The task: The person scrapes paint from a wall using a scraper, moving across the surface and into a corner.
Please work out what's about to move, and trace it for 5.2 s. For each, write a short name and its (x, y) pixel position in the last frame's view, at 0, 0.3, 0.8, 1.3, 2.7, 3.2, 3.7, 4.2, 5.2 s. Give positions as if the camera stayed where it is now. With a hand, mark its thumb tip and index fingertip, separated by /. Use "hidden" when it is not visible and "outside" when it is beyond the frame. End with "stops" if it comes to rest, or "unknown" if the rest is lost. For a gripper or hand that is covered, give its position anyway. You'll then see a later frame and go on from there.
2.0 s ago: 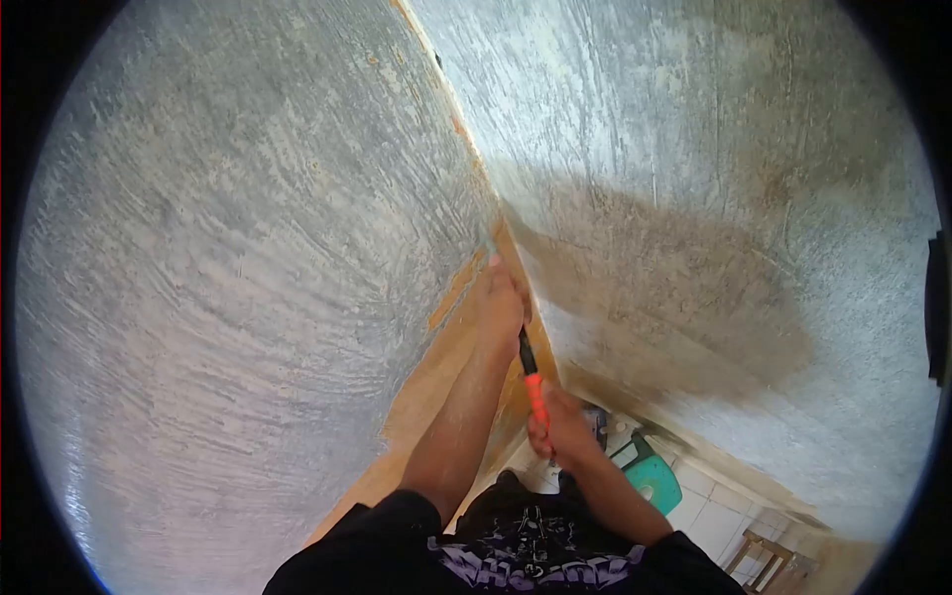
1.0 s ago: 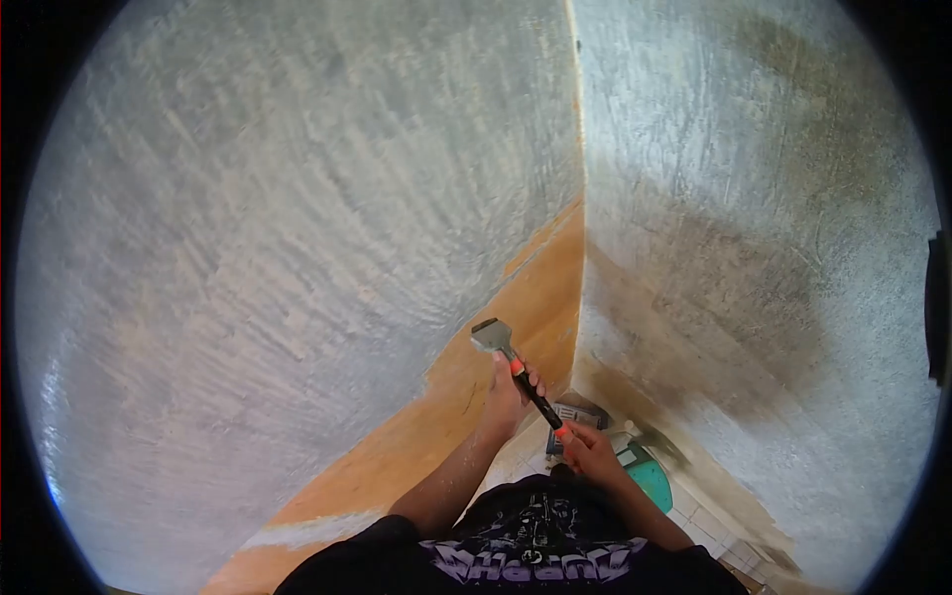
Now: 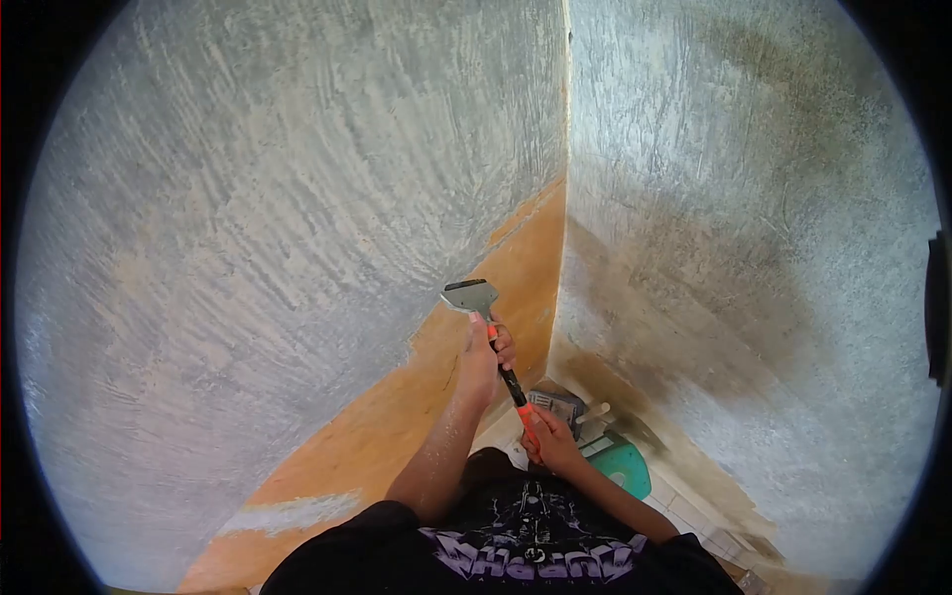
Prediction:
black and orange paint scraper: (503, 363) (511, 345) (506, 334) (506, 337) (517, 321) (520, 308) (521, 319) (518, 319) (518, 330)
left hand: (472, 312)/(499, 321) (479, 298)/(510, 303) (471, 283)/(500, 292) (472, 287)/(500, 296) (487, 270)/(510, 281) (487, 259)/(513, 272) (484, 267)/(512, 280) (482, 270)/(508, 283) (485, 279)/(508, 295)
right hand: (531, 414)/(518, 409) (541, 398)/(526, 393) (533, 380)/(517, 379) (535, 377)/(519, 382) (540, 376)/(533, 367) (547, 367)/(537, 362) (547, 367)/(536, 365) (546, 369)/(534, 365) (548, 376)/(536, 376)

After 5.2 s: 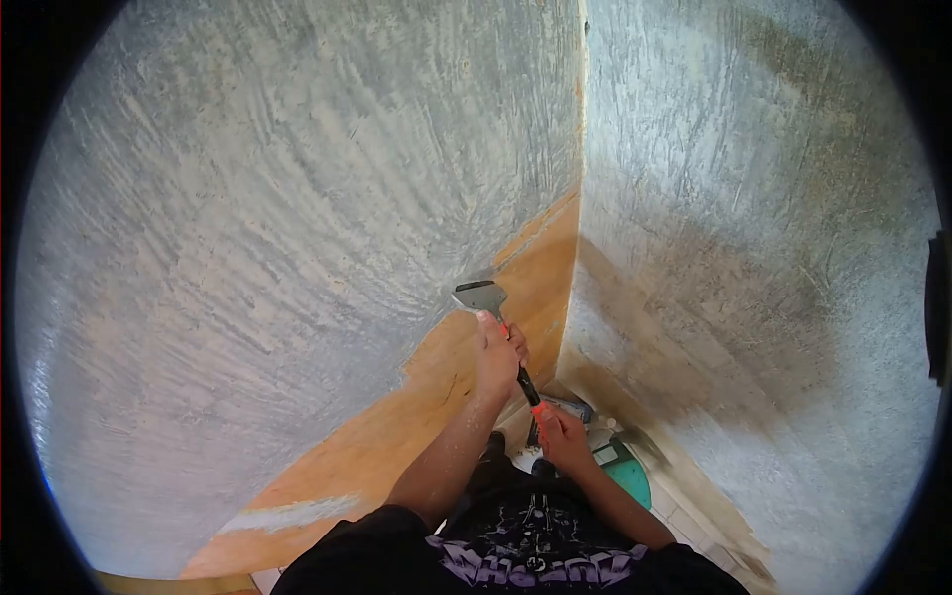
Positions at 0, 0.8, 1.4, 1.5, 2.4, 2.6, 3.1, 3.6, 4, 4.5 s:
black and orange paint scraper: (516, 363) (526, 349) (527, 325) (523, 341) (526, 339) (520, 347) (526, 342) (521, 353) (529, 330) (529, 344)
left hand: (481, 309)/(507, 327) (487, 293)/(516, 309) (494, 264)/(524, 292) (489, 285)/(515, 311) (495, 277)/(522, 301) (492, 286)/(518, 310) (495, 279)/(522, 302) (493, 289)/(516, 315) (508, 267)/(527, 297) (503, 278)/(524, 306)
right hand: (546, 412)/(535, 408) (553, 398)/(538, 400) (549, 387)/(533, 394) (547, 399)/(537, 410) (547, 395)/(530, 404) (546, 392)/(532, 404) (548, 399)/(533, 411) (544, 402)/(530, 417) (547, 391)/(534, 405) (548, 399)/(530, 403)

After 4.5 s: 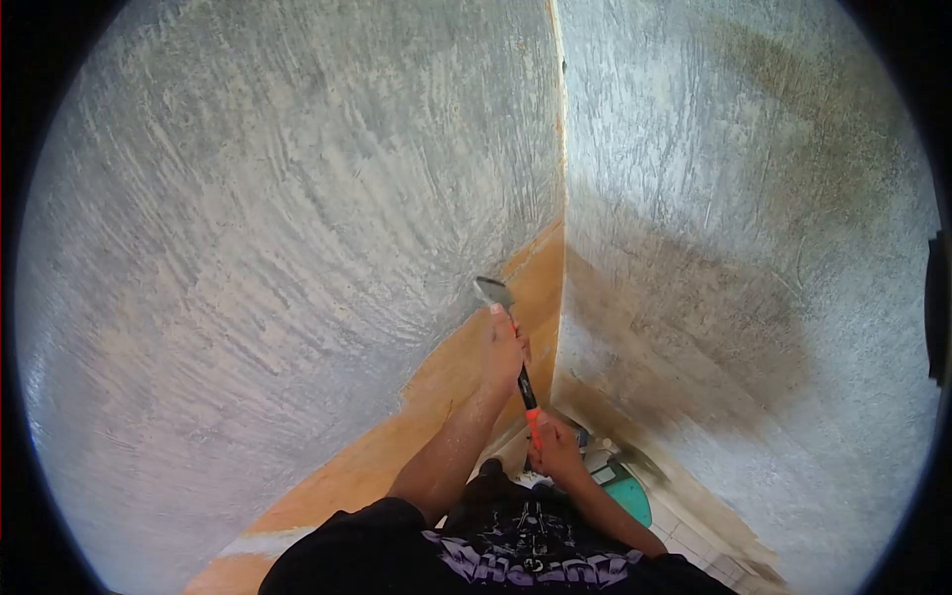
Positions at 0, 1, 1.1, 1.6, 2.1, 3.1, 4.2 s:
black and orange paint scraper: (521, 366) (527, 355) (520, 367) (529, 354) (525, 359) (537, 344) (522, 345)
left hand: (494, 304)/(514, 330) (503, 293)/(522, 319) (494, 302)/(515, 330) (508, 293)/(523, 319) (505, 296)/(520, 324) (515, 280)/(532, 307) (503, 288)/(523, 305)
right hand: (541, 417)/(524, 422) (551, 410)/(535, 417) (541, 417)/(524, 427) (552, 405)/(538, 421) (545, 409)/(530, 424) (557, 395)/(539, 406) (547, 414)/(541, 399)

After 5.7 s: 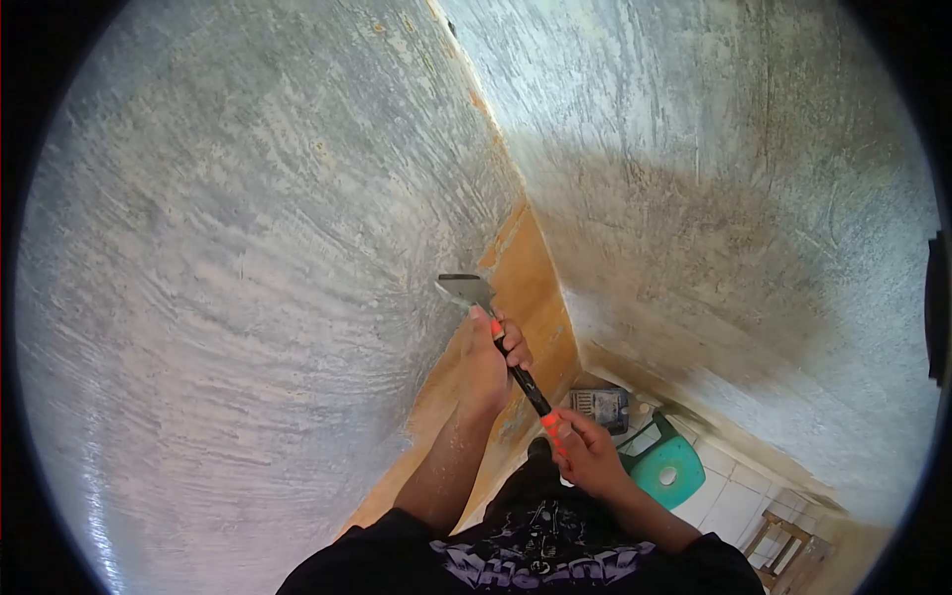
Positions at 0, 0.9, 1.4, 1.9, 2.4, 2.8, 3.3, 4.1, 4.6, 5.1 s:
black and orange paint scraper: (516, 366) (521, 352) (518, 360) (524, 347) (527, 343) (524, 359) (530, 352) (537, 344) (539, 333) (533, 343)
left hand: (472, 306)/(503, 316) (480, 293)/(508, 307) (477, 295)/(503, 317) (482, 284)/(512, 300) (489, 274)/(514, 294) (478, 293)/(508, 310) (484, 284)/(512, 304) (492, 273)/(519, 300) (500, 261)/(525, 283) (492, 267)/(520, 291)
right hand: (561, 428)/(549, 414) (562, 415)/(547, 403) (556, 423)/(544, 411) (562, 413)/(551, 398) (563, 406)/(548, 393) (558, 422)/(544, 407) (566, 413)/(553, 396) (572, 403)/(554, 392) (573, 392)/(557, 384) (568, 403)/(547, 397)

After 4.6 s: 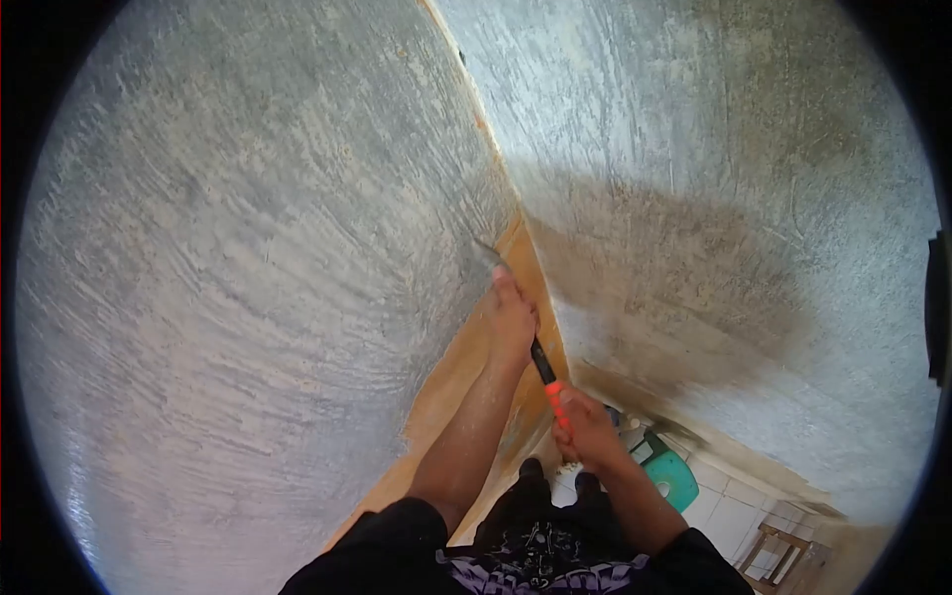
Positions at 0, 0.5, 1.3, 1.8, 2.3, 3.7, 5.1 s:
black and orange paint scraper: (533, 336) (527, 345) (532, 338) (538, 326) (553, 309) (550, 302) (523, 366)
left hand: (497, 269)/(520, 290) (489, 274)/(515, 297) (490, 269)/(517, 292) (500, 259)/(525, 282) (515, 240)/(538, 266) (517, 234)/(539, 259) (485, 306)/(510, 319)
right hand: (565, 392)/(549, 388) (560, 402)/(541, 398) (566, 395)/(547, 388) (573, 385)/(554, 380) (585, 362)/(564, 362) (575, 354)/(556, 352) (558, 423)/(551, 409)

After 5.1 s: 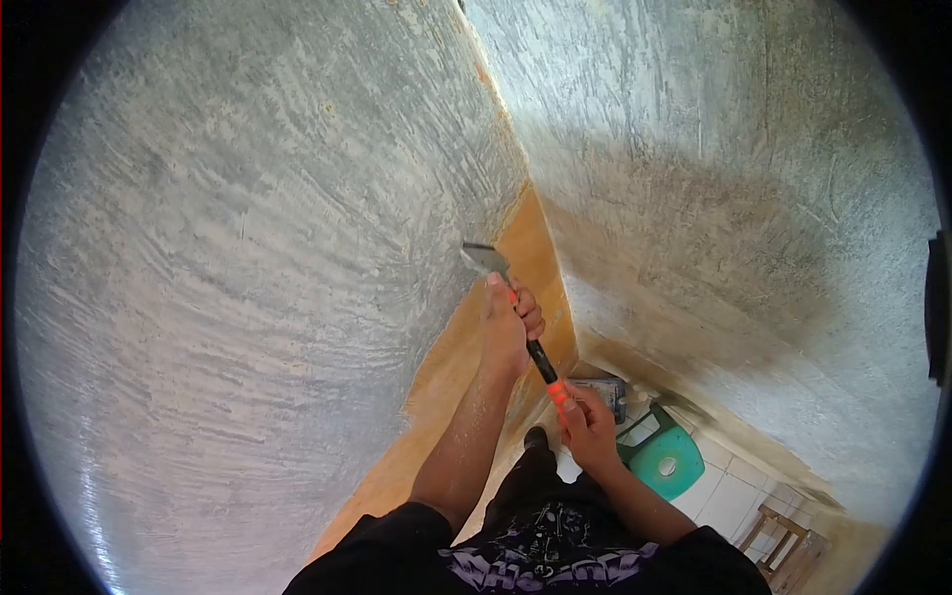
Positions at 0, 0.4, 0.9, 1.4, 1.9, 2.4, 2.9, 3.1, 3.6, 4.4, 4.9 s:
black and orange paint scraper: (531, 341) (533, 333) (536, 328) (535, 328) (542, 321) (540, 316) (547, 310) (552, 303) (560, 282) stops
left hand: (490, 275)/(517, 289) (493, 265)/(519, 281) (495, 260)/(521, 276) (495, 259)/(520, 278) (501, 252)/(526, 272) (500, 245)/(525, 264) (505, 241)/(532, 257) (509, 232)/(536, 249) (523, 210)/(546, 231) (525, 207)/(550, 228) (519, 213)/(549, 231)
right hand: (568, 402)/(560, 386) (568, 396)/(562, 379) (570, 395)/(565, 375) (573, 392)/(565, 376) (578, 385)/(570, 370) (576, 381)/(568, 364) (583, 373)/(574, 357) (589, 365)/(580, 349) (591, 348)/(581, 334) stops

